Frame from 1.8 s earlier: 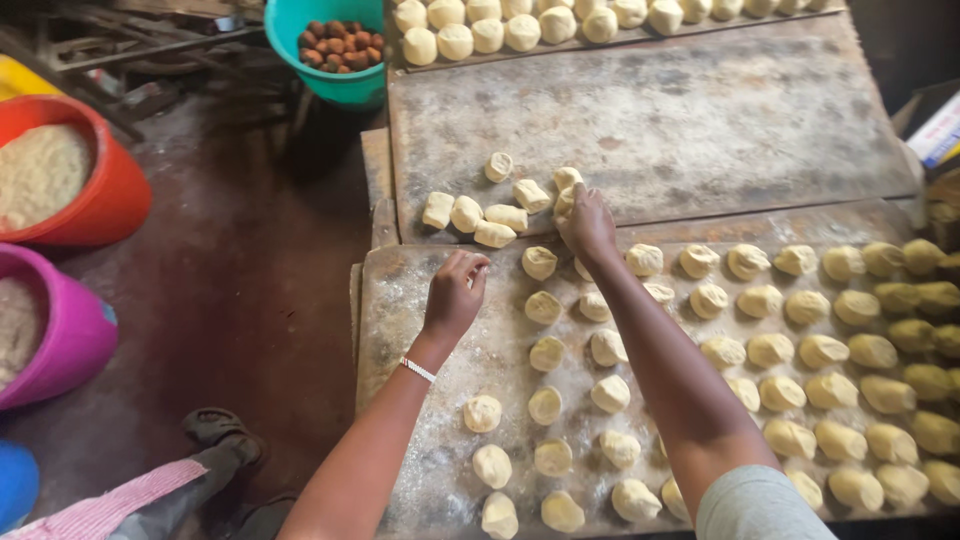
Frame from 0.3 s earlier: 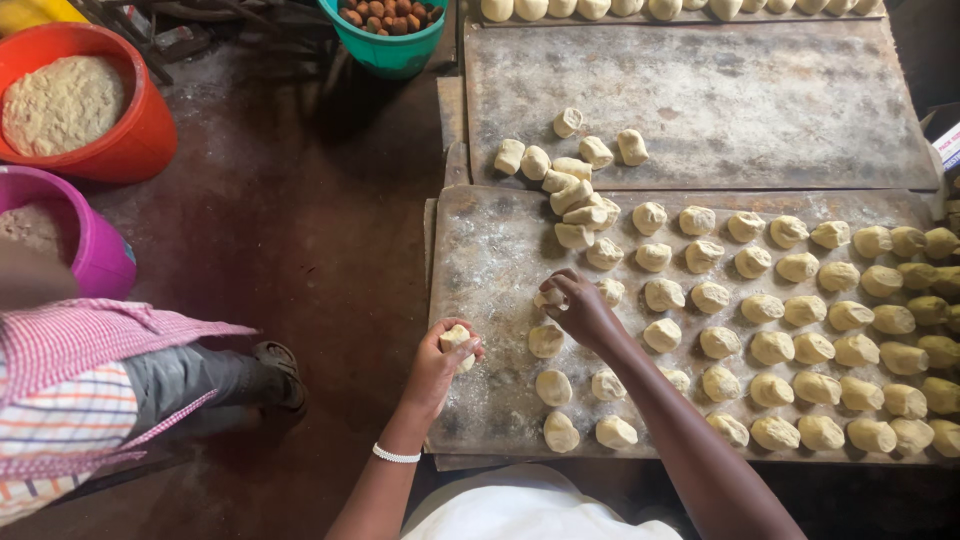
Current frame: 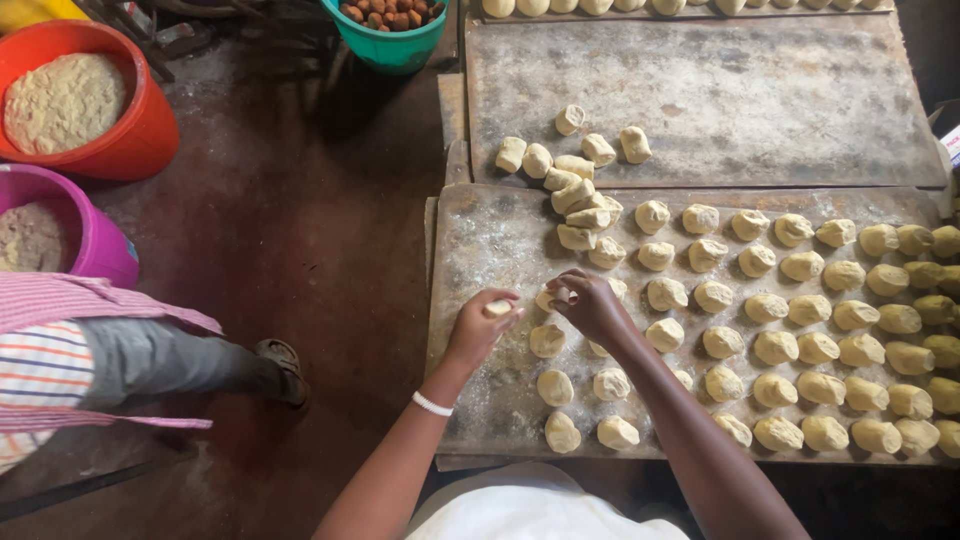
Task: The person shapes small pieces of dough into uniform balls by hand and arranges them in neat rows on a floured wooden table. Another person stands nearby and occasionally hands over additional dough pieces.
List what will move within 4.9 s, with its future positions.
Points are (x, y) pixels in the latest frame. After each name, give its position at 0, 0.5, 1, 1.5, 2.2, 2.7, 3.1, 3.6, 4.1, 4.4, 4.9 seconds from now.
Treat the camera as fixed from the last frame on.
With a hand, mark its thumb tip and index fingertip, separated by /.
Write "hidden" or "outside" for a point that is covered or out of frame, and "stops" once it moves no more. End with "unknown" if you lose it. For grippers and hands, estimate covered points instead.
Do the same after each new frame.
dough piece: (498, 307) (524, 300) (517, 282) (657, 271) (657, 258) (553, 248) (553, 252) (549, 246) (554, 253) stops
bunch of dough pieces: (582, 213) (582, 213) (582, 213) (596, 204) (537, 193) (470, 260) (478, 267) stops
dough piece: (561, 181) (561, 181) (561, 181) (561, 181) (561, 181) (561, 181) (561, 181) (561, 181) (564, 175) (581, 172) (554, 218)
left hand: (520, 314)/(518, 303) (536, 302)/(535, 294) (519, 265)/(521, 252) (588, 260)/(601, 191) (531, 194)/(527, 174) (444, 243)/(461, 229) (456, 253)/(469, 237) (458, 252)/(469, 238) (465, 258)/(475, 243) stops
right hand: (551, 304)/(548, 283) (547, 309)/(547, 282) (564, 277)/(560, 254) (636, 278)/(640, 258) (653, 257)/(642, 242) (538, 259)/(542, 236) (544, 261)/(540, 241) (544, 250)/(540, 235) (563, 181)/(563, 171) (583, 167)/(577, 156) (557, 224)/(548, 200)

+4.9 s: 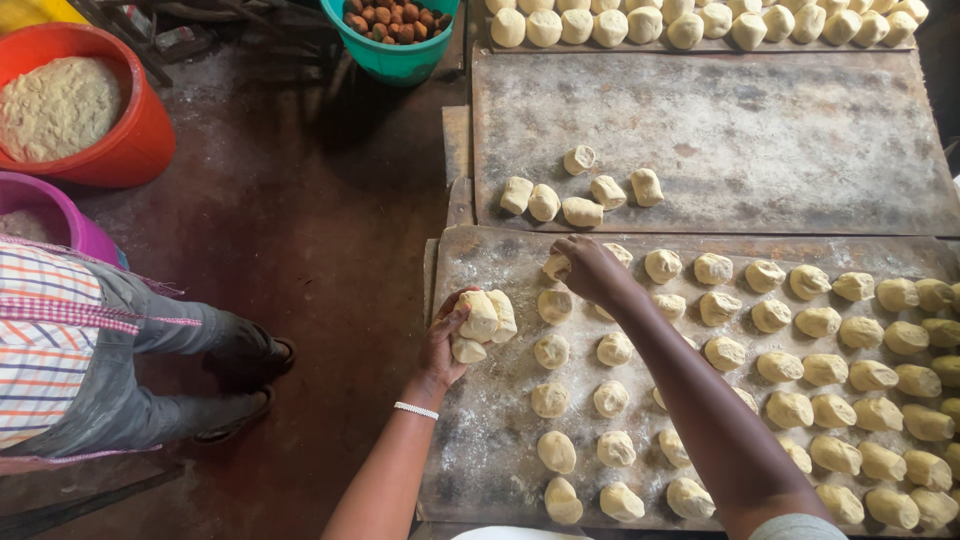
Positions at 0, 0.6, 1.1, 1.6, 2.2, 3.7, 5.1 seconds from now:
bunch of dough pieces: (482, 322) (481, 322) (481, 321) (476, 321) (472, 346) (422, 464) (432, 494)
dough piece: (582, 212) (582, 212) (577, 210) (616, 201) (514, 476) (499, 487) (488, 507)
left hand: (463, 306)/(474, 291) (463, 307)/(473, 291) (463, 305)/(473, 287) (458, 306)/(467, 289) (452, 325)/(466, 306) (401, 437)/(418, 413) (440, 483)/(448, 439)
right hand: (559, 273)/(550, 247) (554, 258)/(550, 261) (602, 221)/(579, 195) (623, 225)/(615, 198) (539, 511)/(515, 474) (512, 513)/(494, 474) (485, 479)/(490, 449)

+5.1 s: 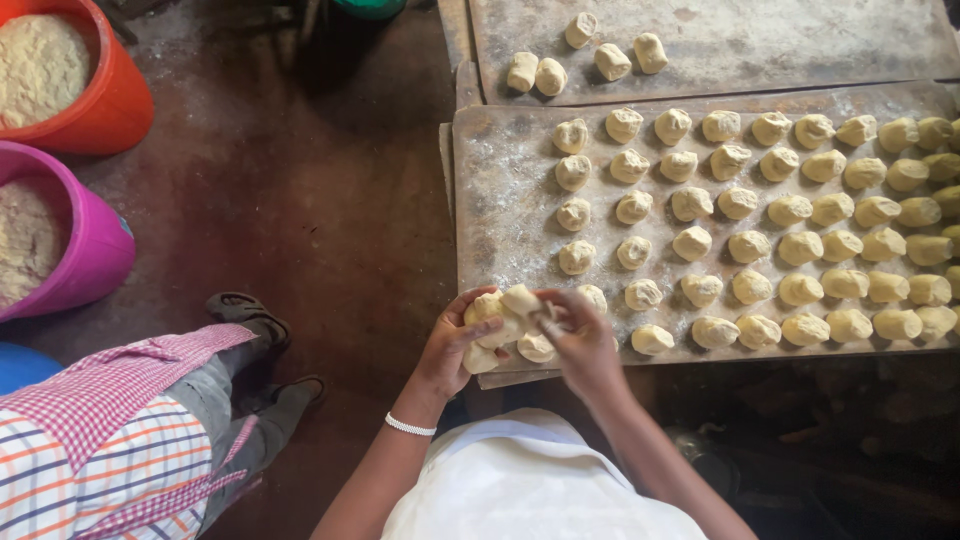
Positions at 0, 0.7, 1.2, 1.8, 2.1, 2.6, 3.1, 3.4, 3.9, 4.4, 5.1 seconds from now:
bunch of dough pieces: (492, 324) (465, 321) (468, 320) (499, 309) (478, 307) (466, 312) (468, 311) (471, 311) (476, 308) (498, 301) (494, 290)
dough piece: (521, 301) (533, 291) stops
dough piece: hidden hidden hidden (521, 284) (548, 256) (536, 242) (537, 243) (531, 246) (532, 244) stops
left hand: (496, 320)/(496, 289) (463, 309)/(466, 287) (467, 309)/(468, 286) (505, 294)/(495, 258) (487, 287)/(488, 272) (473, 289)/(475, 280) (475, 288)/(475, 280) (476, 287)/(478, 278) (475, 283)/(483, 270) (497, 277)/(486, 253) (488, 270)/(482, 233)
right hand: (534, 321)/(534, 298) (530, 300)/(529, 276) (540, 285)/(523, 280) (532, 284)/(532, 265) (556, 253)/(551, 241) (544, 253)/(531, 227) (539, 247)/(531, 232) (531, 250)/(521, 238) (531, 248)/(528, 240) (504, 290)/(505, 270) (525, 254)/(518, 243)

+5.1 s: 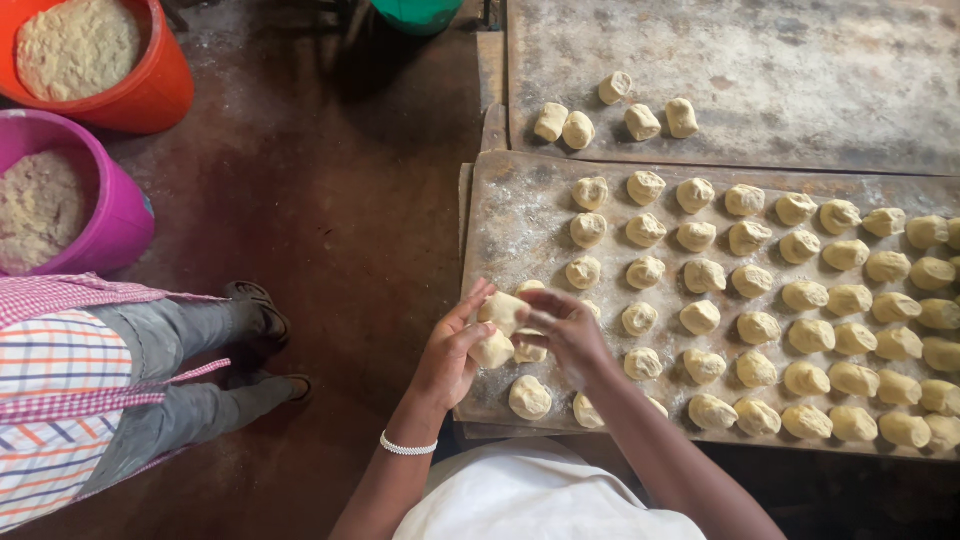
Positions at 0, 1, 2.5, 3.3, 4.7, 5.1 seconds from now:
bunch of dough pieces: (492, 345) (477, 327) hidden hidden hidden hidden
dough piece: (504, 312) (532, 251) (536, 264) stops
dough piece: hidden hidden (553, 214) (536, 222) (537, 234) (537, 234)
dough piece: (681, 117) (681, 117) (681, 117) (681, 117) (544, 184) (530, 188)
left hand: (488, 325)/(487, 283) (497, 300)/(498, 293) (508, 232)/(508, 214) (521, 218)/(523, 208) (518, 190)/(517, 178) (519, 188)/(519, 177)
right hand: (528, 309)/(523, 295) (530, 261)/(521, 239) (548, 229)/(547, 205) (535, 226)/(522, 213) (533, 197)/(525, 188) (525, 197)/(522, 174)

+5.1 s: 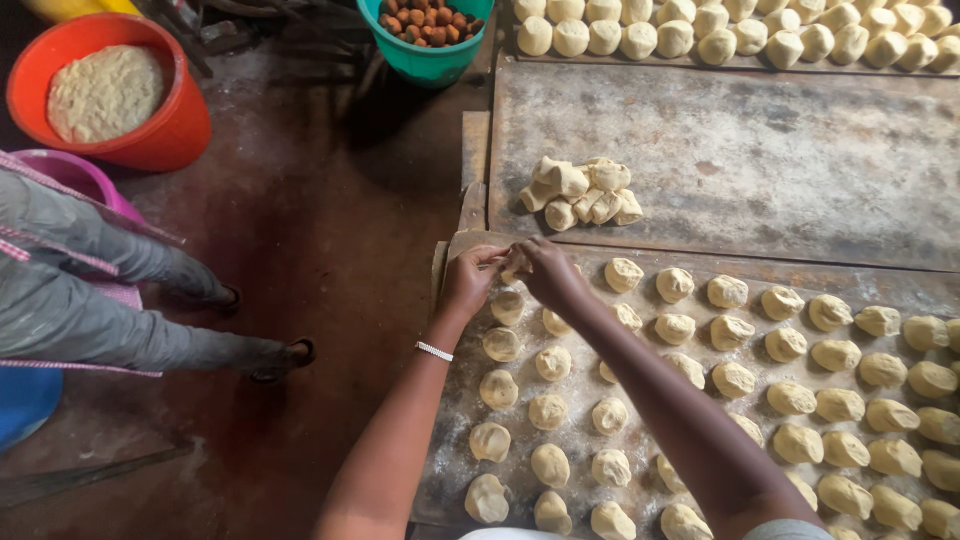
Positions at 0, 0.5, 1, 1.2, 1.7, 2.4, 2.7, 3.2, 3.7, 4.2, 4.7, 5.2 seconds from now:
dough piece: (626, 207) (626, 207) (627, 209) (631, 200) (617, 201) (479, 254) (483, 260) (481, 257) (503, 255) (490, 245) stops
dough piece: hidden hidden hidden hidden hidden hidden hidden hidden (582, 184) (606, 179) (662, 173) (518, 277)
dough piece: hidden hidden hidden hidden hidden hidden hidden hidden hidden (594, 183) (574, 165) (463, 268)
left hand: (505, 262)/(506, 250) (504, 261)/(504, 254) (504, 243)/(505, 235) (503, 243)/(503, 234) (493, 260)/(491, 244) (475, 256)/(474, 244) (478, 258)/(475, 249) (473, 254)/(475, 239) (502, 242)/(505, 232) (583, 182)/(595, 175) (577, 165)/(577, 147) (466, 265)/(469, 246)
right hand: (512, 269)/(510, 246) (510, 267)/(506, 264) (617, 233)/(626, 206) (630, 213)/(631, 196) (618, 202)/(597, 197) (481, 266)/(491, 244) (491, 254)/(492, 253) (525, 242)/(508, 229) (584, 193)/(589, 173) (613, 187)/(615, 171) (681, 170)/(674, 163) (524, 291)/(522, 258)

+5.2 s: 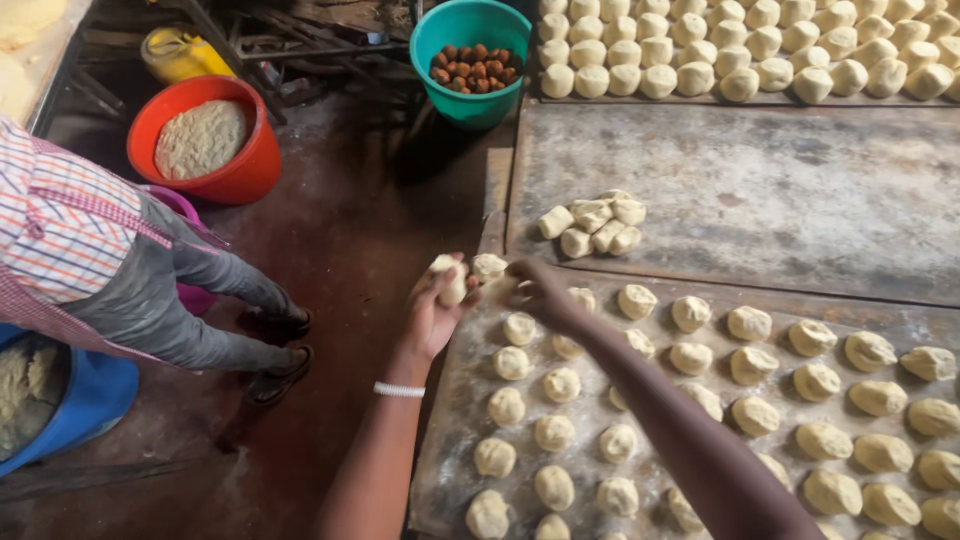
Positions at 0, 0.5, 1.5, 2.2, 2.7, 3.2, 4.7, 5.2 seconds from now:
dough piece: (502, 291) (469, 300) (467, 287) stops
dough piece: (447, 278) (437, 302) (451, 337) stops
dough piece: (574, 241) (574, 241) (574, 241) (574, 241) (574, 241) (554, 228) (460, 375) (454, 382)
dough piece: (555, 222) (555, 222) (555, 222) (555, 222) (555, 222) (543, 212) (424, 375) (433, 366)
left hand: (450, 274)/(456, 258) (457, 307)/(447, 292) (449, 348)/(452, 299) (443, 335)/(447, 323) (447, 310)/(440, 298) (534, 219)/(543, 206) (447, 380)/(441, 365) (456, 370)/(444, 357)
right hand: (506, 304)/(508, 273) (473, 305)/(467, 291) (438, 349)/(434, 328) (453, 346)/(459, 320) (488, 332)/(491, 302) (574, 246)/(564, 228) (454, 387)/(455, 360) (457, 384)/(444, 364)

